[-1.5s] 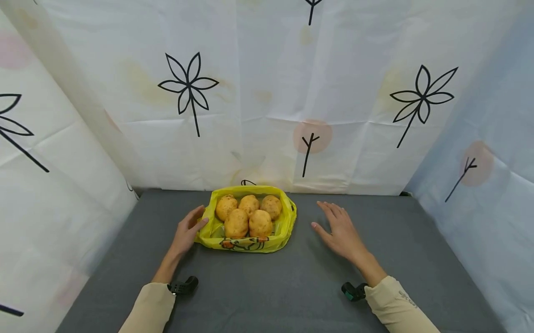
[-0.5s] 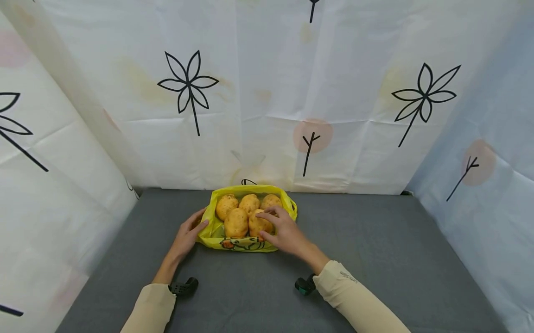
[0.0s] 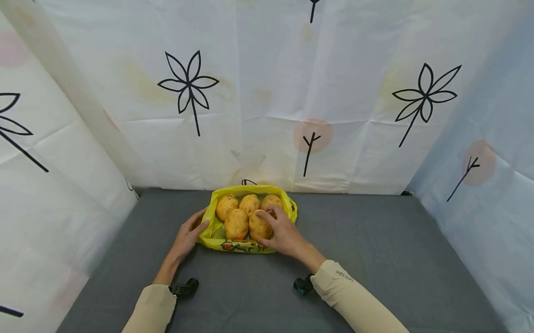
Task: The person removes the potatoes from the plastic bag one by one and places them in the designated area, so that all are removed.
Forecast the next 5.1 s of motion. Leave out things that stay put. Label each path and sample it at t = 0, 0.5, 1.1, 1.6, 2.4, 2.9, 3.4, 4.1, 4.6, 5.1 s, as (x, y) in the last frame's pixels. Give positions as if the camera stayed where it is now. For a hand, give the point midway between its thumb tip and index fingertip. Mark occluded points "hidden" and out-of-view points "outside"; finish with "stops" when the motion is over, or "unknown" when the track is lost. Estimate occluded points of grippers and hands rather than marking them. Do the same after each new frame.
yellow potato: (260, 225) (260, 224) (278, 211) (314, 207) (320, 208) (320, 208) (323, 208) stops
right hand: (255, 228) (256, 226) (277, 212) (314, 207) (322, 206) (321, 205) (323, 200) (295, 198) (270, 202) (268, 204)

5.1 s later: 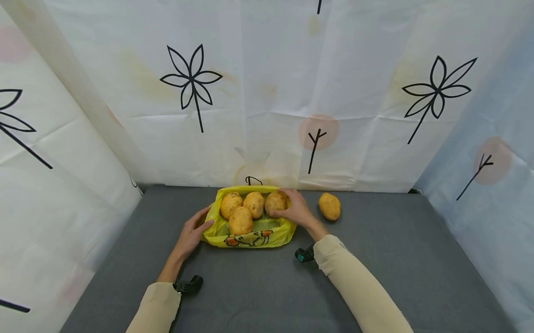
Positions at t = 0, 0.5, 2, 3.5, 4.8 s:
brownish yellow potato: (276, 204) (277, 204) (354, 194) (352, 206) (352, 207)
right hand: (272, 202) (272, 203) (353, 193) (355, 203) (277, 207)

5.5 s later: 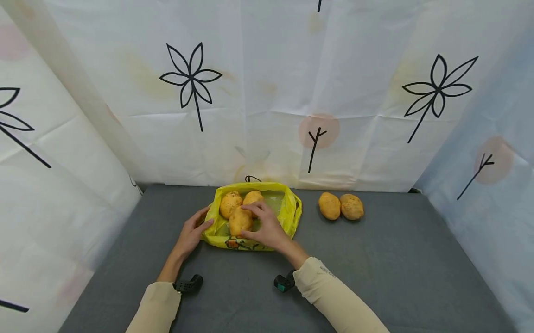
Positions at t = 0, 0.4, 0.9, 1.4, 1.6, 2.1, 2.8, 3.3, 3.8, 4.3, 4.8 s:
yellow potato: (240, 221) (240, 223) (240, 223) (241, 218) (245, 215) (271, 207) (338, 198) (372, 200) (376, 208) stops
right hand: (238, 222) (236, 225) (236, 225) (238, 219) (242, 216) (270, 208) (340, 198) (375, 198) (378, 204) stops

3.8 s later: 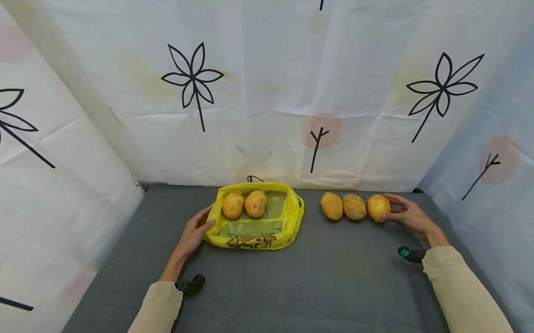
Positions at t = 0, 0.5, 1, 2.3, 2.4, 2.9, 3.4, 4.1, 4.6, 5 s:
right hand: (381, 204) (380, 204) (380, 204) (351, 192) (344, 192) (300, 197) (273, 199) (256, 199) stops

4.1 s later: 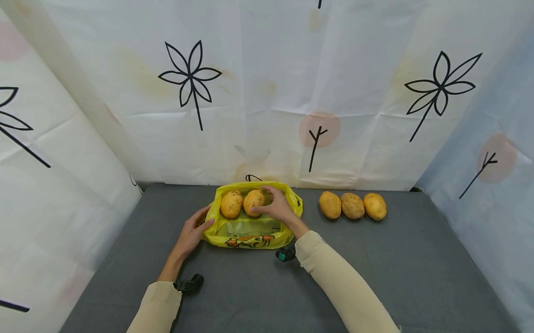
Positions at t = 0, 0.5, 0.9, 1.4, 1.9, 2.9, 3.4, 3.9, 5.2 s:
yellow potato: (255, 203) (255, 203) (255, 203) (258, 202) (270, 202) (317, 199) (353, 197) (385, 197) (398, 207)
right hand: (254, 198) (251, 200) (251, 200) (257, 199) (268, 201) (318, 198) (355, 195) (387, 193) (402, 203)

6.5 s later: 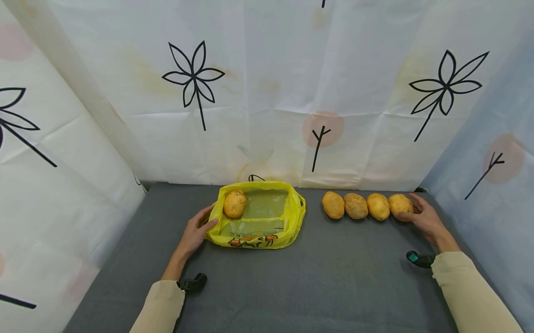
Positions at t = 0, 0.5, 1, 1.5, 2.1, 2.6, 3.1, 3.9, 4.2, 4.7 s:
right hand: (404, 202) (407, 196) (397, 186) (370, 182) (330, 188) (288, 194) (252, 200) (230, 201) stops

